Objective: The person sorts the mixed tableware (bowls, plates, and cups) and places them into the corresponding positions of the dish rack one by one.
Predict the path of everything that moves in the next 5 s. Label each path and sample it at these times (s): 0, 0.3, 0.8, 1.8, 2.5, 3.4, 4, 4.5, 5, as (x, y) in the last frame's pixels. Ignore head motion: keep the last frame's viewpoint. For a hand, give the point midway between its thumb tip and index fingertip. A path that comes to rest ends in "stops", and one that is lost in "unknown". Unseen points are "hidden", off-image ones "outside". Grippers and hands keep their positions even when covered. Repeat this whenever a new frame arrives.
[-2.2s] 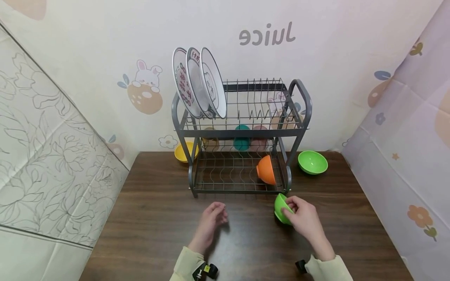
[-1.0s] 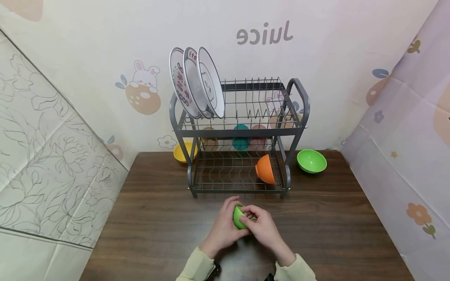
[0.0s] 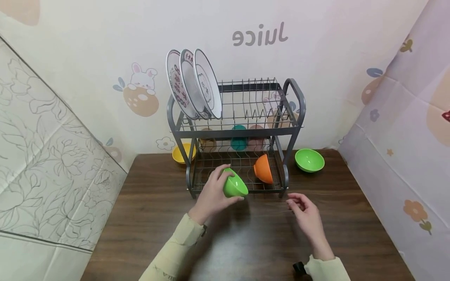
green plastic bowl: (234, 183) (237, 176) (247, 170) (255, 171) stops
left hand: (245, 189) (249, 181) (259, 175) (269, 171) (265, 170) (247, 197) (253, 223) (228, 215) (215, 214)
right hand: (296, 198) (321, 197) (332, 199) (281, 211) (263, 215) (307, 190) (314, 167) (312, 166) (311, 170)

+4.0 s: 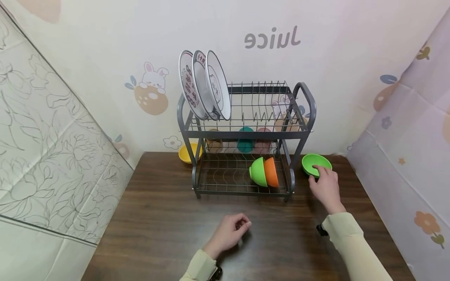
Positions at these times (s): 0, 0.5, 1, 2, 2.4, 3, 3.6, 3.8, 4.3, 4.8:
green plastic bowl: (316, 165) (317, 165) (316, 166) (313, 198) (302, 213) (257, 221) (245, 223) (245, 221) (238, 210) (240, 187)
left hand: (258, 226) (233, 217) (219, 215) (233, 221) (245, 230) (258, 229) (258, 223) (257, 221) (249, 209) (251, 188)
right hand: (321, 172) (319, 171) (318, 175) (325, 196) (314, 209) (268, 220) (253, 224) (254, 222) (288, 212) (318, 209)

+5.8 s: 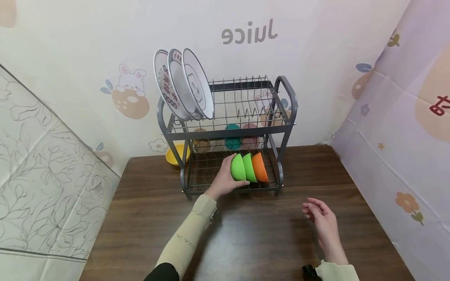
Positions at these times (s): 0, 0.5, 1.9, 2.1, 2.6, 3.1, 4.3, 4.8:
yellow plastic bowl: (178, 155) (178, 155) (178, 155) (178, 155) (178, 155) (177, 155) (159, 175) (158, 190)
left hand: (249, 168) (250, 168) (202, 176) (183, 172) (182, 167) (185, 168) (173, 185) (173, 204)
right hand: (316, 202) (270, 218) (307, 202) (306, 202) (305, 202) (285, 211) (305, 202) (298, 203)

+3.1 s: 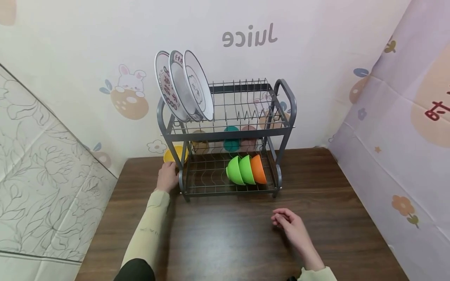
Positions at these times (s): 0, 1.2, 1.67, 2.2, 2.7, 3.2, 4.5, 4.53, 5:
yellow plastic bowl: (176, 156) (158, 176) (157, 192) (169, 209) (203, 223) (227, 226) (258, 210) (259, 210) (257, 213)
left hand: (183, 169) (172, 187) (171, 205) (181, 226) (209, 240) (236, 242) (212, 218) (212, 218) (223, 222)
right hand: (284, 213) (304, 204) (296, 205) (280, 212) (260, 222) (242, 230) (270, 220) (271, 220) (269, 223)

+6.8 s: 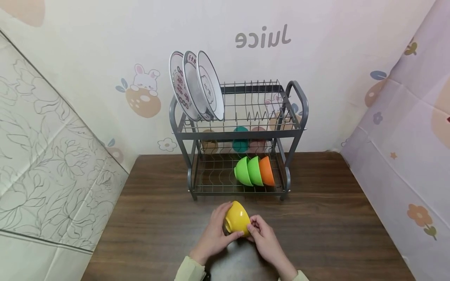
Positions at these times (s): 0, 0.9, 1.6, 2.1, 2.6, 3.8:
yellow plastic bowl: (238, 219) (228, 212) (225, 190) (227, 175) (230, 171) (232, 171)
left hand: (245, 219) (237, 213) (210, 206) (210, 210) (215, 213) unknown
right hand: (254, 225) (242, 219) (241, 196) (237, 180) (240, 178) unknown

